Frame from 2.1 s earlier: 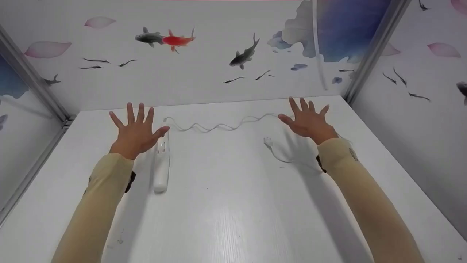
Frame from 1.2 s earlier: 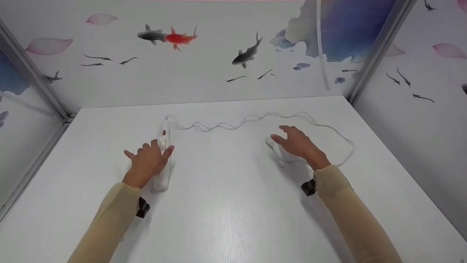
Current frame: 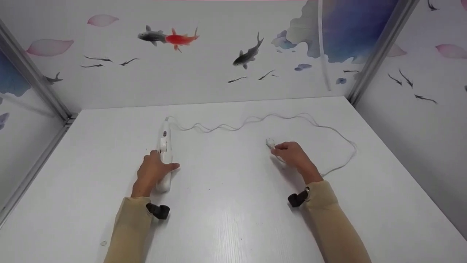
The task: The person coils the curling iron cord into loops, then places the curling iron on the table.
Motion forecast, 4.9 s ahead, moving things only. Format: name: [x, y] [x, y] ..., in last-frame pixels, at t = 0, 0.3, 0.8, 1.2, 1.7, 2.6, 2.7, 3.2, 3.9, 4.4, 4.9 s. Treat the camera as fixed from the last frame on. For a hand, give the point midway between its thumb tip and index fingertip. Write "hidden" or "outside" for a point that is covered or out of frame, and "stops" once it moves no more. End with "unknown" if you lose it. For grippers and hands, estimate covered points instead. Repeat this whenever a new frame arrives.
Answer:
white curling iron with cord: [165, 155] [165, 156] [161, 156] [160, 155] [159, 151] [145, 155] [145, 155] [156, 155] [172, 158] [177, 158] [187, 156]
left hand: [173, 161] [171, 161] [166, 162] [164, 160] [166, 150] [152, 158] [151, 158] [160, 158] [177, 162] [182, 162] [195, 155]
right hand: [277, 150] [278, 151] [279, 154] [288, 155] [309, 152] [343, 145] [343, 145] [329, 141] [258, 146] [240, 161] [237, 164]

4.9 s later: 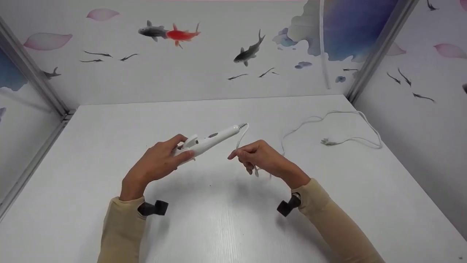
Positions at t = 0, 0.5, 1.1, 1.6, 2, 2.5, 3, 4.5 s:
white curling iron with cord: [190, 150] [198, 145] [200, 153] [206, 163] [213, 169] [206, 160] [198, 147] [209, 166]
left hand: [197, 150] [204, 145] [209, 152] [212, 164] [218, 170] [211, 159] [204, 144] [215, 166]
right hand: [240, 159] [240, 149] [232, 153] [246, 158] [244, 156] [241, 153] [231, 152] [243, 151]

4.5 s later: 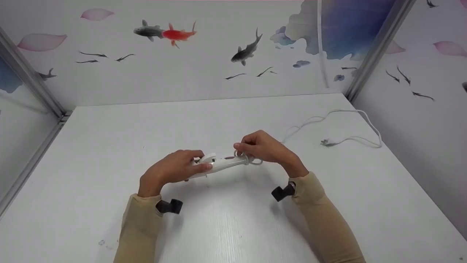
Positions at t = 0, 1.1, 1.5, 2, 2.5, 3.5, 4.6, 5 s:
white curling iron with cord: [207, 167] [193, 151] [197, 154] [202, 168] [205, 166] [195, 154] [207, 170] [200, 159]
left hand: [212, 167] [200, 152] [204, 153] [209, 169] [212, 166] [200, 154] [211, 170] [204, 159]
right hand: [240, 152] [245, 159] [250, 151] [245, 154] [236, 153] [242, 160] [237, 154] [235, 149]

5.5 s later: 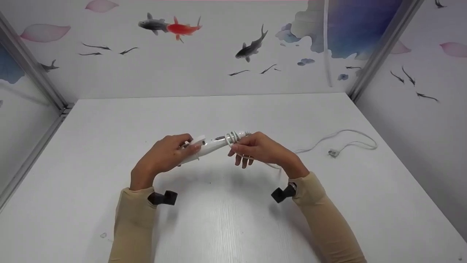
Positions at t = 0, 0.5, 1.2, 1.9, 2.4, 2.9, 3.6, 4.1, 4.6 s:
white curling iron with cord: [198, 149] [195, 146] [206, 158] [212, 163] [209, 157] [204, 148] [200, 143] [209, 154] [218, 167]
left hand: [201, 148] [199, 146] [213, 163] [218, 167] [215, 162] [210, 154] [208, 149] [217, 158] [223, 171]
right hand: [235, 154] [245, 156] [247, 152] [245, 147] [239, 143] [236, 149] [246, 150] [252, 148] [247, 145]

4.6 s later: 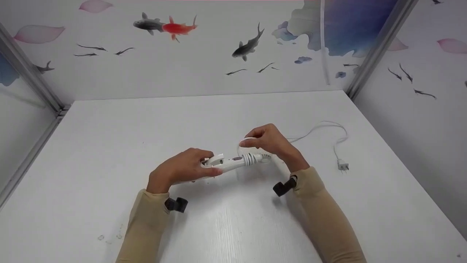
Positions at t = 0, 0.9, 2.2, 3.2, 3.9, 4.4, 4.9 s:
white curling iron with cord: [215, 167] [203, 151] [208, 154] [217, 173] [208, 155] [199, 145] [205, 149]
left hand: [221, 172] [210, 156] [214, 158] [220, 180] [215, 158] [207, 149] [212, 153]
right hand: [245, 144] [237, 144] [249, 151] [245, 141] [241, 145] [244, 153] [245, 154]

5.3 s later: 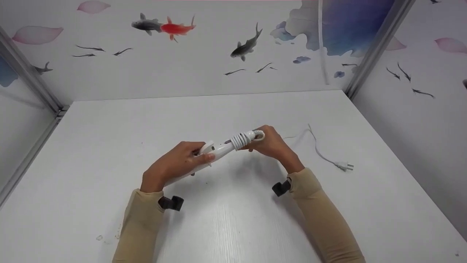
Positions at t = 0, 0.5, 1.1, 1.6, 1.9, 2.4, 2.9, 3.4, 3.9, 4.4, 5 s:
white curling iron with cord: [208, 155] [209, 160] [214, 165] [211, 157] [208, 153] [203, 146] [203, 142] [201, 140] [208, 151] [211, 158] [217, 167]
left hand: [216, 159] [216, 165] [219, 168] [216, 160] [214, 156] [208, 147] [208, 143] [207, 140] [215, 152] [218, 161] [222, 170]
right hand: [245, 147] [247, 143] [240, 150] [234, 145] [233, 144] [232, 146] [238, 152] [240, 154] [244, 145] [243, 136] [244, 134]

